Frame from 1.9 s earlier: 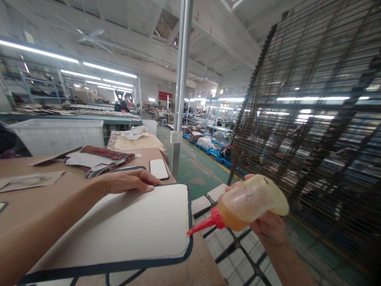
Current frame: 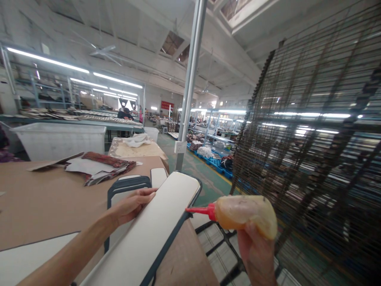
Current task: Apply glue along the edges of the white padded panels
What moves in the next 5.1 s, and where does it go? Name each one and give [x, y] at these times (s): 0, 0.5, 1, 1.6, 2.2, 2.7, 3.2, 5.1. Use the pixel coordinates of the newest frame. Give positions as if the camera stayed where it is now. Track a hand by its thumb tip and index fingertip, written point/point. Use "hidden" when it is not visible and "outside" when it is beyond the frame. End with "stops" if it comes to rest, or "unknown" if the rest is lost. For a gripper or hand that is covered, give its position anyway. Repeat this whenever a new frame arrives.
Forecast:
glue squeeze bottle with red nozzle: [241, 214] [238, 220] [237, 226] [234, 235] [235, 247] [233, 253] [236, 226] [213, 230]
white padded panel with dark trim: [149, 232] [147, 236] [147, 240] [147, 234] [150, 219] [152, 209] [153, 211] [171, 223]
left hand: [160, 196]/[166, 191] [161, 194]/[165, 189] [162, 189]/[164, 186] [161, 182]/[161, 181] unknown
right hand: [248, 217]/[257, 202] [243, 224]/[250, 204] [244, 230]/[249, 206] [238, 240]/[242, 208] [242, 255]/[238, 216] [242, 261]/[233, 225] [240, 232]/[243, 203] [216, 232]/[226, 210]

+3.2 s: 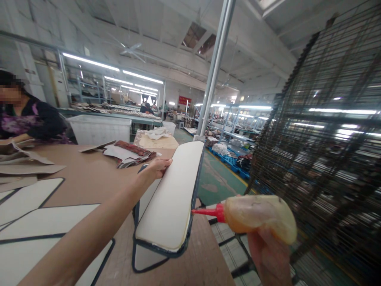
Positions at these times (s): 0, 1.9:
glue squeeze bottle with red nozzle: [255, 216] [230, 218]
white padded panel with dark trim: [174, 195] [190, 207]
left hand: [174, 158]/[176, 159] [195, 177]/[196, 175]
right hand: [260, 221]/[264, 197] [233, 220]/[244, 203]

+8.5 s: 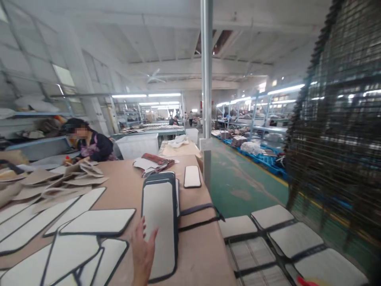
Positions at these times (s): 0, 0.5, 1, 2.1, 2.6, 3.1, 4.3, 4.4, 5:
glue squeeze bottle with red nozzle: hidden hidden [249, 241] [240, 251] [251, 243] [247, 240] [247, 262] [248, 264] [244, 274]
white padded panel with dark trim: [160, 226] [161, 221] [166, 224] [103, 276] [100, 272] hidden [105, 267] [106, 267] [109, 260]
left hand: [158, 226]/[148, 218] [153, 207]/[147, 203] [157, 208]/[158, 201] outside [135, 281]/[163, 274] unknown

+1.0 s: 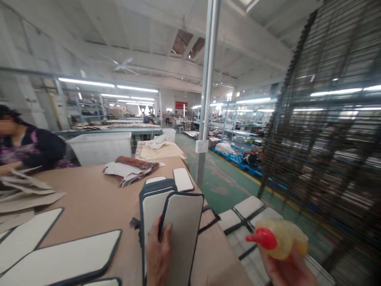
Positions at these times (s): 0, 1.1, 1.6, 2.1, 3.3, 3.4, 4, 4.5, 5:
glue squeeze bottle with red nozzle: [280, 239] [349, 262] [338, 249] [330, 246] [319, 266] [321, 267] [331, 281] [325, 270] [308, 247]
white padded panel with dark trim: [180, 242] outside outside hidden outside outside outside [163, 285] [182, 266]
left hand: [167, 225]/[163, 215] outside outside unknown
right hand: [296, 234]/[283, 226] outside/[309, 208] [368, 254]/[316, 204] [359, 258]/[310, 203] [336, 273]/[296, 227] [337, 275]/[298, 230] outside/[315, 228] [344, 280]/[331, 238] [324, 252]/[323, 229]

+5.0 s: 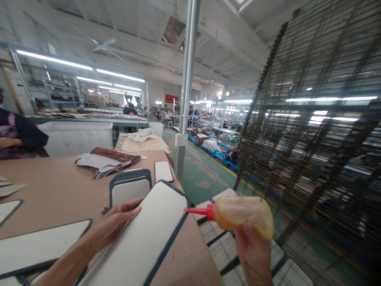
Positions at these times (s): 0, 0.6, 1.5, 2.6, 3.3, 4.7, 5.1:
glue squeeze bottle with red nozzle: [239, 214] [232, 213] [217, 221] [221, 239] [229, 239] hidden [229, 236]
white padded panel with dark trim: [142, 240] [141, 242] [121, 253] [131, 239] [135, 219] [154, 191] [156, 189]
left hand: [145, 210]/[153, 196] [145, 213]/[153, 202] [142, 199]/[147, 194] [145, 178]/[148, 176] [141, 170]/[143, 168] [132, 162]/[135, 162] [137, 160]/[139, 154]
right hand: [247, 216]/[253, 201] [238, 214]/[245, 199] [222, 223]/[225, 207] [228, 244]/[224, 214] [235, 243]/[236, 214] unknown

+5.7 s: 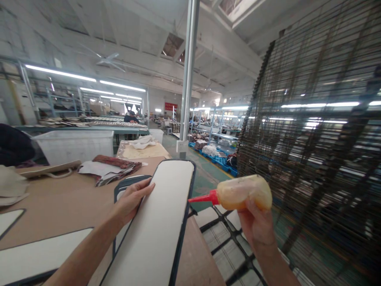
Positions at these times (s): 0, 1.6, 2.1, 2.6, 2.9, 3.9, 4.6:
glue squeeze bottle with red nozzle: [240, 194] [230, 242] [236, 246] [242, 251] [273, 211] [268, 208] [270, 217]
white padded panel with dark trim: [158, 224] [190, 220] [183, 228] [171, 220] [162, 229] [162, 248] [158, 250]
right hand: [247, 193]/[250, 183] [242, 245]/[236, 237] unknown

